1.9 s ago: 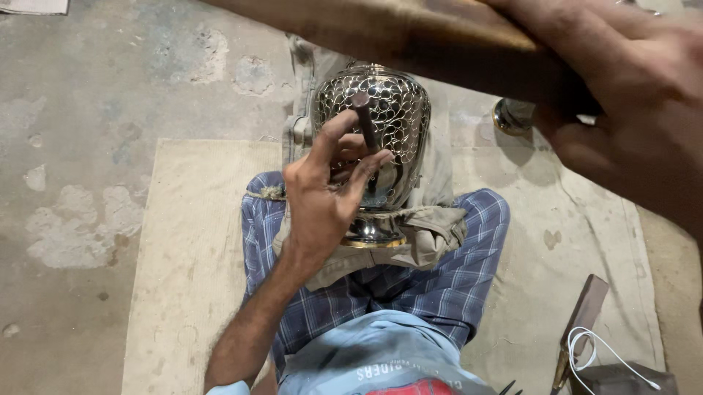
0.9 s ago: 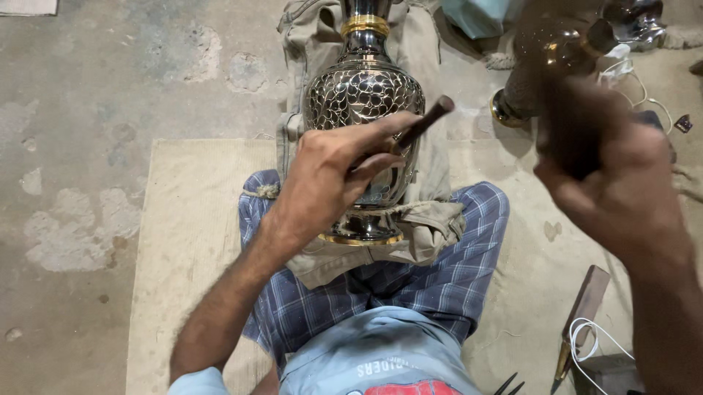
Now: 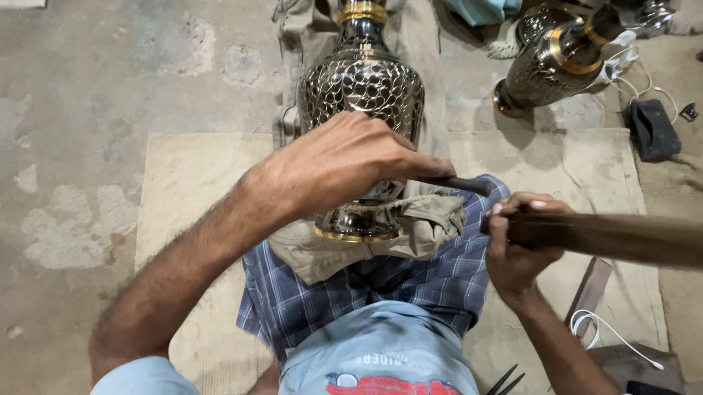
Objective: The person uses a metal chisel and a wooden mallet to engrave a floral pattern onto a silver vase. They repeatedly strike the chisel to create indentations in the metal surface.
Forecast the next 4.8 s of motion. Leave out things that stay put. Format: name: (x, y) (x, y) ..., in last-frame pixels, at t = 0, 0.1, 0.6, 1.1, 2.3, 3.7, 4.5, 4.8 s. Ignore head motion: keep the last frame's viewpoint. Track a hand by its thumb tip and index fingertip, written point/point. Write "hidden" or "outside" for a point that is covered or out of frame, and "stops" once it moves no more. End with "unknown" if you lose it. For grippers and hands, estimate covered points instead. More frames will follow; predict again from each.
dark metal chisel: (442, 181) (442, 183) (440, 161) (432, 155) (412, 143) (317, 151) (366, 134) (372, 133)
wooden mallet stick: (610, 237) (515, 181) (526, 157) (471, 143) (516, 92) (293, 103) (463, 43) (436, 85)
left hand: (398, 165)/(446, 164) (388, 167)/(437, 166) (391, 159)/(433, 150) (382, 157)/(437, 144) (377, 166)/(406, 135) (349, 168)/(314, 141) (368, 165)/(358, 122) (371, 163)/(361, 120)
right hand: (498, 206)/(528, 197) (497, 209)/(522, 198) (501, 206)/(526, 187) (498, 209)/(516, 159) (554, 159)/(562, 128) (490, 91)/(410, 46) (574, 104)/(517, 44) (564, 105)/(521, 42)

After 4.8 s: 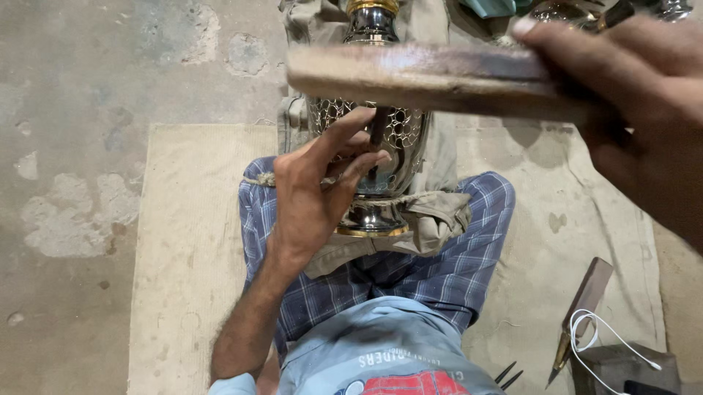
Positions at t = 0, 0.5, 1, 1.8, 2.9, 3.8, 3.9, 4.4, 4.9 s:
dark metal chisel: (378, 127) (415, 141) (442, 179) (369, 125) hidden (337, 148) (337, 149) (354, 142) (372, 135)
wooden mallet stick: (445, 79) (475, 107) (643, 226) (480, 111) (378, 130) (408, 60) (443, 65) (299, 177) (368, 51)
left hand: (376, 158)/(368, 114) (389, 165)/(411, 130) (394, 177)/(442, 168) (378, 161)/(361, 110) (361, 172)/(329, 145) (370, 161)/(337, 139) (369, 162)/(335, 137) (356, 186)/(340, 165) (376, 162)/(362, 123)
right hand: (575, 103)/(534, 37) (566, 151)/(569, 112) (541, 183)/(560, 175) (545, 162)/(533, 98) (527, 116)/(442, 59) (552, 72)/(472, 2) (538, 77)/(479, 13) (500, 96)/(431, 49) (551, 114)/(506, 36)

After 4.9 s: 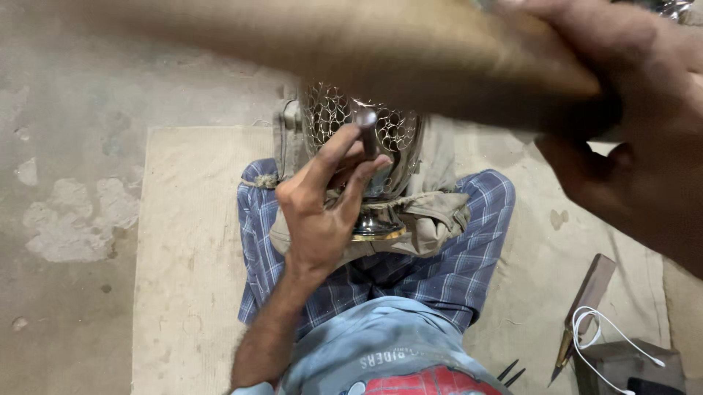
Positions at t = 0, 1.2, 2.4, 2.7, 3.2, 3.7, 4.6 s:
dark metal chisel: (369, 136) (441, 164) (452, 179) (452, 189) (452, 185) (454, 161) (434, 112)
wooden mallet stick: (362, 53) (625, 198) (516, 214) (604, 274) (601, 260) (524, 182) (637, 120)
left hand: (373, 163)/(358, 124) (389, 165)/(443, 149) (415, 159)/(459, 159) (423, 162)/(469, 162) (419, 159)/(465, 158) (408, 143)/(465, 141) (400, 136)/(433, 98)
right hand: (549, 113)/(501, 36) (527, 176)/(564, 156) (470, 230)/(503, 224) (482, 229)/(499, 230) (488, 223)/(526, 222) (501, 216)/(527, 202) (551, 164)/(608, 102)

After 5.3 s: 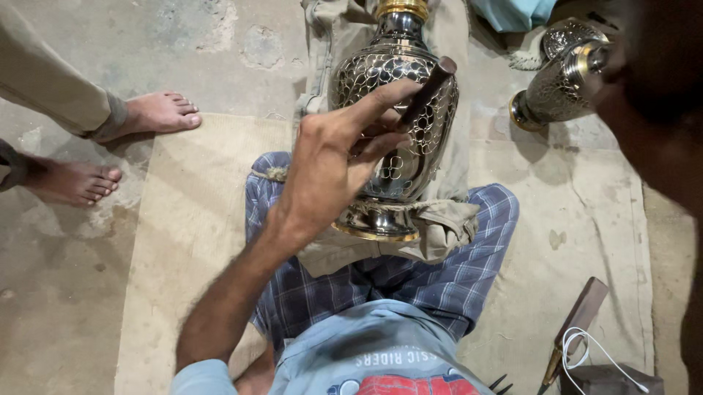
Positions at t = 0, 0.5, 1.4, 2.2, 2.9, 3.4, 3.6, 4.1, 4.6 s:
dark metal chisel: (424, 97) (394, 99) (363, 133) (361, 126) (362, 124) (428, 101) (429, 103) (425, 108) (430, 116)
wooden mallet stick: (665, 60) (613, 13) (387, 60) (390, 52) (434, 64) (498, 78) (669, 64) (668, 66) (675, 68)
left hand: (394, 138)/(417, 89) (393, 136)/(387, 91) (385, 155)/(363, 127) (383, 150)/(354, 115) (384, 146)/(356, 113) (400, 144)/(418, 89) (398, 145)/(422, 93) (397, 148)/(415, 98) (404, 152)/(422, 103)
right hand: (587, 94)/(577, 22) (570, 66)/(523, 39) (537, 63)/(456, 21) (528, 76)/(510, 14) (568, 72)/(506, 22) (586, 128)/(555, 60) (611, 111)/(617, 57) (605, 100)/(626, 24) (612, 113)/(613, 54)

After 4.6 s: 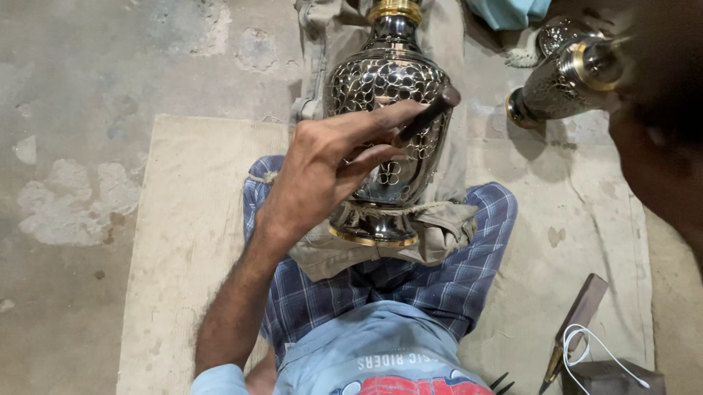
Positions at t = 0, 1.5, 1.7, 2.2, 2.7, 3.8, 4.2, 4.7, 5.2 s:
dark metal chisel: (426, 117) (391, 119) (366, 116) (339, 127) (357, 120) (427, 138) (423, 152) (288, 34) (269, 34)
wooden mallet stick: (670, 66) (534, 27) (607, 8) (317, 27) (425, 19) (637, 113) (523, 138) (486, 137) (461, 153)
left hand: (400, 154)/(417, 106) (383, 152)/(383, 110) (379, 154)/(360, 110) (366, 154)/(342, 124) (377, 146)/(351, 109) (392, 166)/(418, 132) (381, 150)/(417, 144) (309, 46)/(288, 16) (308, 50)/(267, 17)
right hand: (608, 111)/(608, 52) (588, 70)/outside (566, 25)/outside (500, 60)/outside (544, 74)/outside (586, 146)/(604, 82) (565, 165)/(574, 130) (473, 199)/(458, 138) (447, 203)/(447, 144)

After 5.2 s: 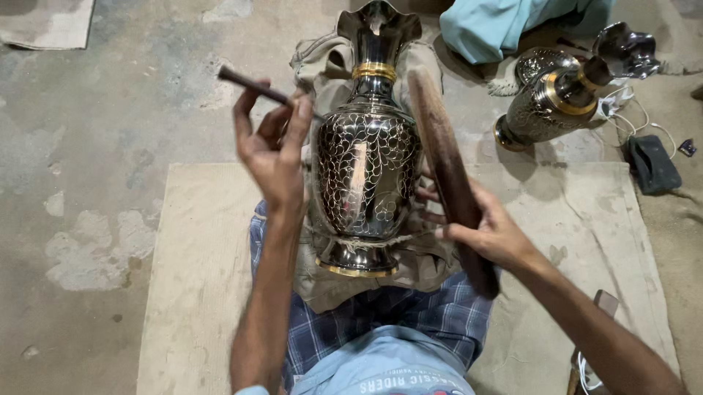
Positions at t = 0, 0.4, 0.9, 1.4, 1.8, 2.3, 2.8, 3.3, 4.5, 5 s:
dark metal chisel: (267, 92) (348, 116) (360, 117) (359, 118) (373, 118) (384, 109) (427, 112) (423, 107) (374, 120) (360, 156)
wooden mallet stick: (451, 181) (489, 88) (467, 102) (418, 54) (438, 63) (457, 61) (507, 82) (511, 97) (431, 64) (394, 111)
left hand: (302, 103)/(265, 78) (372, 152)/(336, 100) (383, 150)/(355, 108) (380, 148)/(354, 110) (384, 146)/(368, 111) (380, 144)/(379, 104) (396, 149)/(422, 112) (396, 146)/(416, 106) (382, 148)/(368, 113) (373, 168)/(343, 134)
right hand: (443, 229)/(438, 173) (497, 181)/(513, 106) (540, 137)/(514, 78) (556, 81)/(542, 31) (547, 82)/(519, 39) (563, 95)/(533, 30) (551, 146)/(561, 82) (551, 152)/(559, 93) (547, 85)/(513, 36) (487, 103)/(428, 52)

